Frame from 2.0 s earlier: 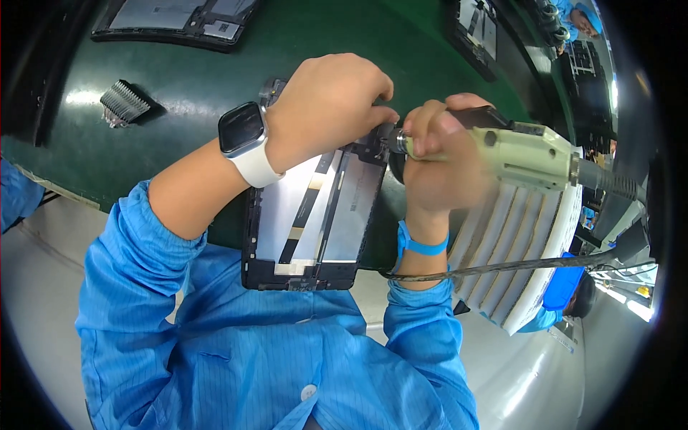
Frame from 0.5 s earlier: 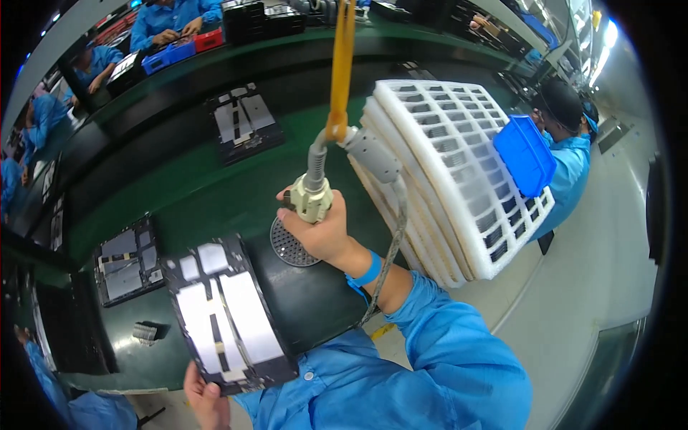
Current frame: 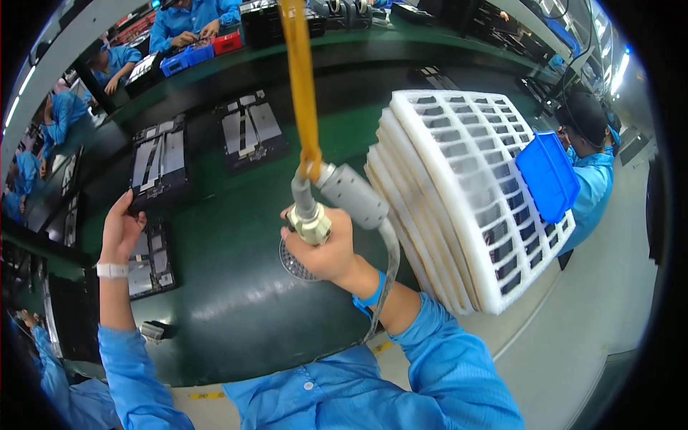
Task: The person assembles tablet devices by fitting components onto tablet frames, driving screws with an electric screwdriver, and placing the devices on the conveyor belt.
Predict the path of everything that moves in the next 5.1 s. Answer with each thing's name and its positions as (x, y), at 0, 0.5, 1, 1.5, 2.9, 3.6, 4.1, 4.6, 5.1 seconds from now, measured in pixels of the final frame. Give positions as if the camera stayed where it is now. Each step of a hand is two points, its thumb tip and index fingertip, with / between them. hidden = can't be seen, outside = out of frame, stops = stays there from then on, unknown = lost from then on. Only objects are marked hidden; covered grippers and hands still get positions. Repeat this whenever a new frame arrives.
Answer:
pale green electric screwdriver: (308, 223) (339, 215) (342, 189) (345, 198) (363, 199) (366, 193) (372, 196) (359, 197) (271, 206)
black tablet frame with silver panel: (159, 161) (118, 205) (118, 205) (118, 205) (118, 205) (118, 205) (118, 205) hidden hidden
black tablet frame with silver panel: (251, 130) (251, 130) (251, 130) (252, 148) (242, 289) (242, 289) (242, 289) (263, 319) (263, 327)
small black speaker component: hidden hidden hidden hidden (165, 325) (210, 260) (243, 219) (268, 256) (273, 265)
left hand: (127, 193)/(133, 191) (190, 173)/(181, 158) (207, 150)/(194, 145) (207, 135)/(208, 133) (169, 329)/(163, 319) (256, 213)/(250, 202) (253, 216)/(247, 203) (261, 242)/(259, 239) (259, 252)/(261, 250)
right hand: (284, 236)/(285, 218) (303, 226)/(306, 207) (305, 203)/(304, 188) (311, 212)/(308, 198) (322, 212)/(322, 191) (319, 210)/(329, 188) (321, 209)/(330, 187) (316, 201)/(317, 187) (244, 221)/(241, 208)

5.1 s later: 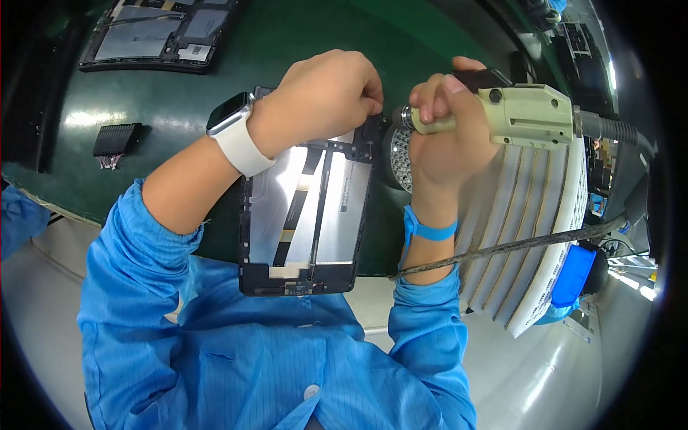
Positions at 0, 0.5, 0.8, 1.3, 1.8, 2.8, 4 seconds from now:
pale green electric screwdriver: (514, 115) (505, 103) (547, 143) (529, 144) (528, 147) (517, 135) (546, 172)
right hand: (453, 79)/(455, 62) (435, 75)/(442, 62) (501, 105)/(503, 85) (493, 112)/(496, 103) (495, 112)/(495, 114) (458, 104)/(454, 70) (515, 136)/(520, 114)

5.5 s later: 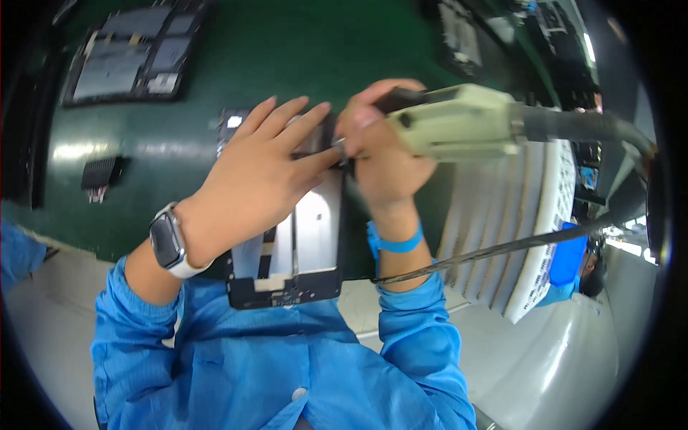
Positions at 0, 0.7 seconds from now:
pale green electric screwdriver: (446, 125) (363, 99)
black tablet frame with silver panel: (283, 210) (295, 216)
left hand: (309, 179)/(330, 152) (280, 296)/(302, 279)
right hand: (346, 111)/(365, 91) (321, 106)/(334, 101)

